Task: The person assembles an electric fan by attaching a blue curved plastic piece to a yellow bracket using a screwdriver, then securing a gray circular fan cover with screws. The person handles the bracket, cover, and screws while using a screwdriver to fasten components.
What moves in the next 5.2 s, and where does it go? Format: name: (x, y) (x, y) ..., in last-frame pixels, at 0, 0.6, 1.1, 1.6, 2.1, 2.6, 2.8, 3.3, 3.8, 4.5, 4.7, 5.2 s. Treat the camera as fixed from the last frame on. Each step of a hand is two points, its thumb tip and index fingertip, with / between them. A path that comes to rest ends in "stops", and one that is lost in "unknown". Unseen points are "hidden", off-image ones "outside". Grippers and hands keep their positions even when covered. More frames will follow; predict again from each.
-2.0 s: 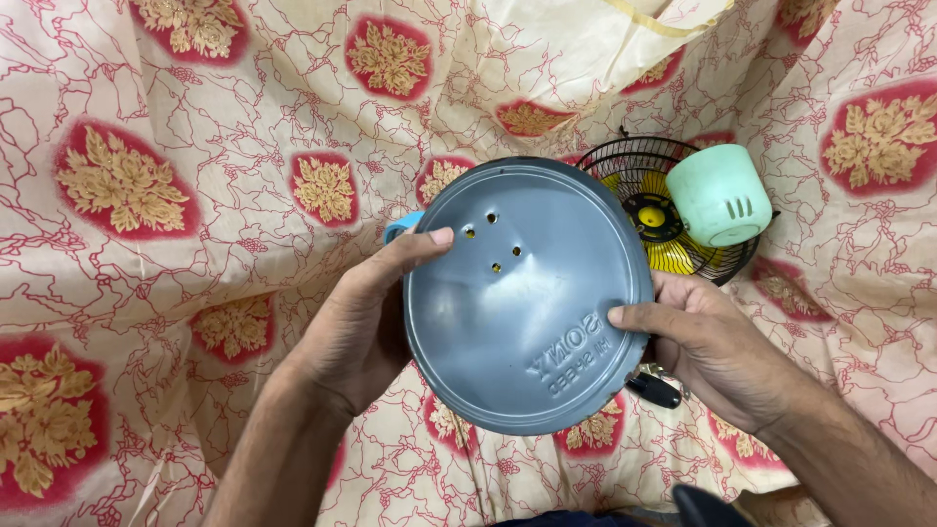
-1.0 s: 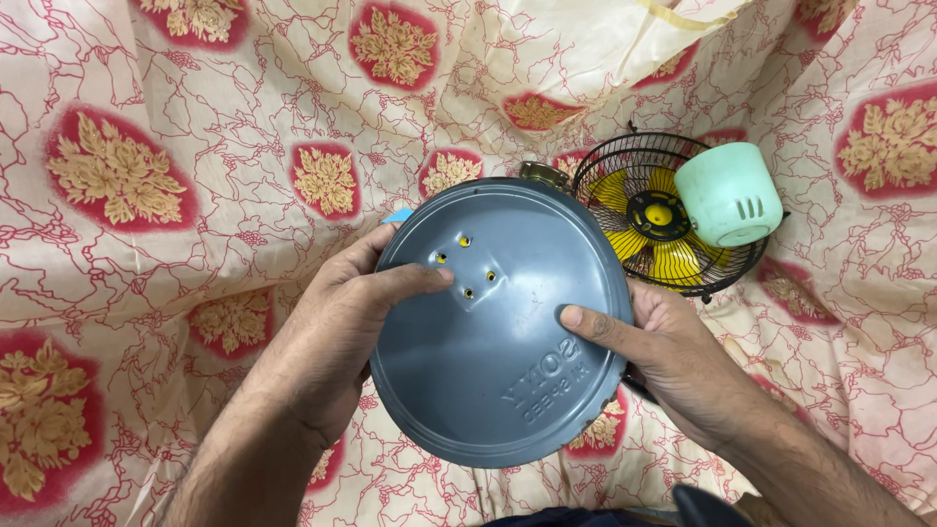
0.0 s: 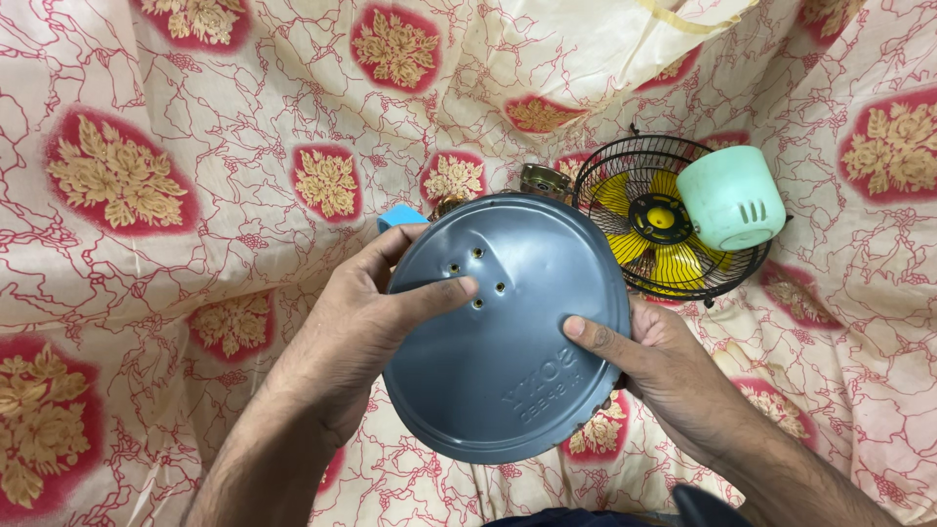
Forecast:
gray circular fan cover: (505, 326) (532, 342) (499, 279) (463, 254) (468, 263) (458, 248) (455, 247) (459, 252) (467, 260) (468, 259) (472, 262) (472, 269)
blue curved piece with yellow bracket: (403, 218) (455, 183) (425, 156) (374, 166) (372, 176) (359, 168) (357, 166) (360, 170) (364, 177) (359, 181) (360, 183) (363, 190)
left hand: (466, 293)/(461, 240) (525, 316)/(530, 263) (477, 251)/(478, 208) (436, 231)/(430, 193) (439, 242)/(429, 202) (428, 232)/(417, 193) (426, 229)/(414, 188) (431, 235)/(418, 195) (438, 242)/(426, 195) (429, 234)/(417, 198) (436, 236)/(422, 190) (441, 243)/(430, 198)
right hand: (580, 323)/(559, 314) (591, 313)/(573, 289) (609, 303)/(597, 272) (608, 329)/(606, 320) (558, 322)/(551, 302) (543, 299)/(557, 295) (550, 309)/(558, 300) (562, 318)/(568, 319) (558, 298)/(551, 278) (591, 306)/(589, 305) (588, 298)/(588, 291) (564, 244)/(550, 236)

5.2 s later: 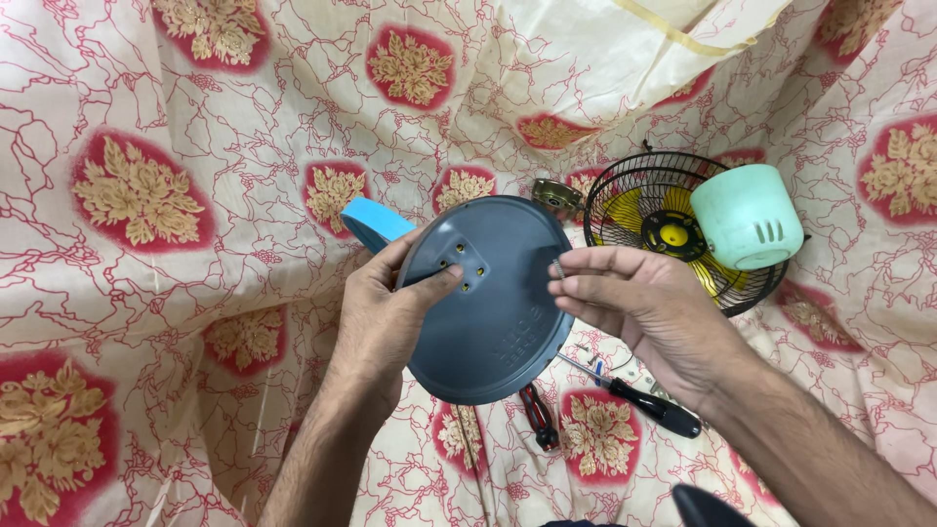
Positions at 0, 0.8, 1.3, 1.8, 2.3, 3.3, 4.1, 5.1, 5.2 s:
gray circular fan cover: (486, 299) (495, 320) (502, 331) (504, 336) (505, 334) (506, 348) (528, 370) (505, 330) (502, 324)
blue curved piece with yellow bracket: (379, 220) (396, 228) (402, 235) (401, 238) (403, 239) (409, 245) (429, 262) (396, 231) (391, 229)
small metal screw: (559, 269) (486, 273) (482, 288) (484, 292) (489, 290) hidden hidden (488, 290) (483, 283)
left hand: (455, 273)/(445, 227) (479, 290)/(472, 246) (488, 303)/(478, 254) (492, 307)/(488, 256) (496, 306)/(487, 258) (497, 326)/(490, 275) (521, 367)/(510, 304) (481, 320)/(476, 272) (477, 312)/(469, 262)
right hand: (579, 275)/(565, 266) (495, 276)/(495, 267) (497, 292)/(501, 282) (499, 300)/(505, 290) (499, 297)/(510, 287) (506, 303)/(508, 326) (539, 341)/(533, 358) (598, 304)/(606, 309) (597, 304)/(610, 313)

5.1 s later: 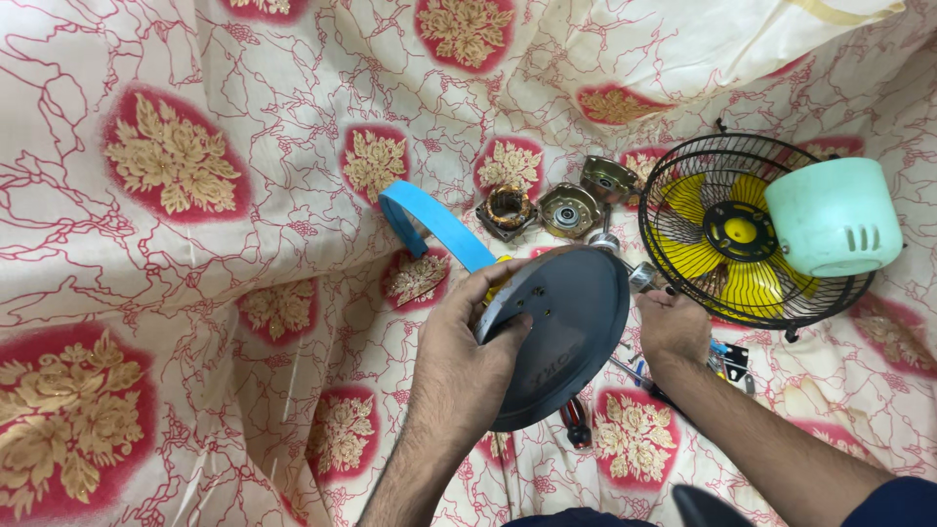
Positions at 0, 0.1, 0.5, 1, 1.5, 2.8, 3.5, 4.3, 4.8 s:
gray circular fan cover: (553, 335) (551, 330) (544, 327) (547, 328) (553, 333) (551, 341) (555, 343) (555, 344) (560, 353)
small metal screw: (537, 290) (533, 282) (525, 275) (529, 272) (540, 276) hidden (536, 298) hidden hidden
small metal screw: hidden hidden hidden hidden (682, 266) (534, 310) (538, 316) (538, 314) hidden
left hand: (528, 322)/(524, 268) (524, 315)/(517, 257) (516, 308)/(510, 252) (518, 308)/(509, 249) (528, 310)/(518, 253) (536, 318)/(523, 262) (539, 319)/(525, 264) (536, 319)/(527, 264) (542, 329)/(539, 275)
right hand: (640, 298)/(647, 304) (638, 299)/(651, 308) (634, 308)/(641, 312) (639, 325)/(643, 307) (694, 269)/(692, 265) (543, 321)/(549, 297) (546, 324)/(552, 296) (546, 326)/(558, 306) (550, 329)/(564, 322)

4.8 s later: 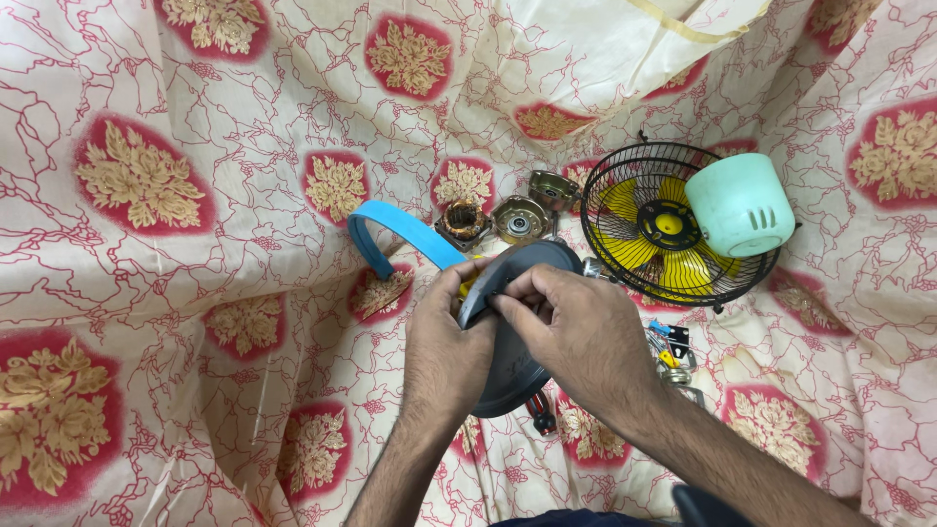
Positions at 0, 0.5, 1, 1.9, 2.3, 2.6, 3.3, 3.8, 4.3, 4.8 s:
gray circular fan cover: (512, 331) (519, 336) (512, 327) (518, 325) (527, 331) (540, 326) stops
blue curved piece with yellow bracket: (408, 225) (416, 221) (414, 218) (418, 223) (428, 231) (435, 232) stops
black-handled screwdriver: hidden hidden hidden (638, 387) (685, 374) (661, 400) (646, 396) (657, 432) (654, 432) (661, 420)
small metal screw: hidden hidden hidden (508, 283) (518, 293) (532, 297) (534, 305) stops
small metal screw: hidden hidden hidden (499, 298) (511, 310) (524, 314) (525, 317) hidden hidden hidden
left hand: (494, 310)/(490, 264) (500, 314)/(496, 272) (490, 310)/(492, 267) (496, 302)/(490, 265) (508, 314)/(503, 280) (520, 320)/(516, 284) (517, 329)/(515, 290) stops
right hand: (499, 305)/(512, 300) (511, 314)/(521, 320) (505, 308)/(517, 309) (635, 402)/(639, 386) (668, 378)/(670, 399) (631, 399)/(640, 405) (615, 401)/(638, 380) (626, 369)/(614, 413) (619, 367)/(599, 410) (615, 361)/(624, 403)

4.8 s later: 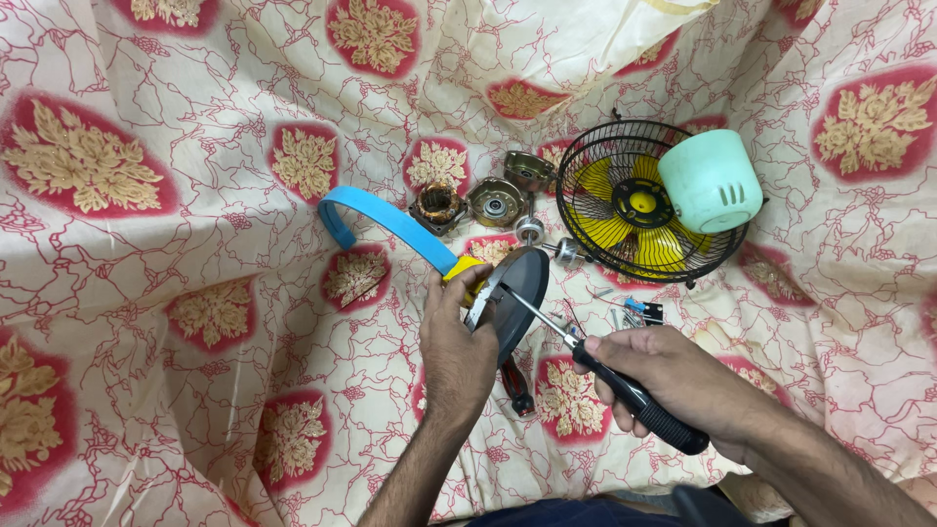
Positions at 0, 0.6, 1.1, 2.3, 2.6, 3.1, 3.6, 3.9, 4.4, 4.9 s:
black-handled screwdriver: (632, 395) (634, 399) (630, 388) (622, 376) (616, 367) (604, 377) (622, 406) (623, 405) (610, 382) (627, 400)
left hand: (488, 313)/(485, 272) (493, 312)/(488, 270) (495, 312)/(490, 272) (487, 319)/(484, 283) (482, 323)/(478, 287) (481, 328)/(476, 290) (482, 327)/(478, 295) (483, 325)/(479, 290) stops
right hand: (586, 339)/(596, 381) (585, 340)/(600, 388) (578, 362)/(612, 380) (586, 355)/(608, 388) (582, 360)/(600, 390) (576, 375)/(588, 374) (580, 347)/(590, 393) (586, 344)/(571, 390) (566, 364)/(598, 397) (592, 338)/(579, 386)

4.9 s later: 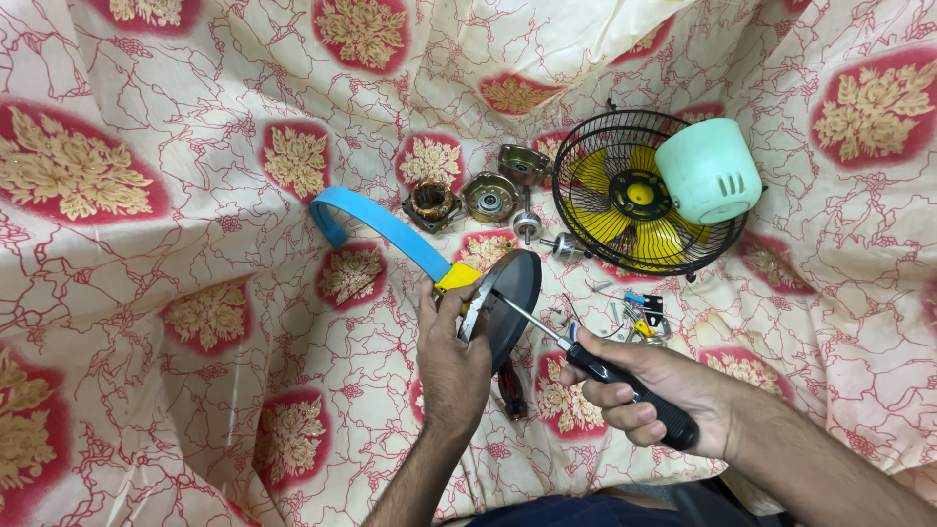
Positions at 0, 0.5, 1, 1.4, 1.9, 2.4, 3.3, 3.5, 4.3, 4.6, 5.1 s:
black-handled screwdriver: (625, 392) (605, 373) (619, 393) (615, 395) (621, 395) (616, 397) (628, 409) stops
right hand: (589, 331)/(577, 379) (563, 366)/(590, 382) (583, 335)/(566, 374) (557, 368)/(580, 386) (582, 340)/(562, 382) (563, 358)/(587, 386) (578, 382)/(598, 398) (577, 379)/(596, 399) (581, 371)/(600, 406) (579, 384)/(595, 393) (584, 386)/(604, 394)

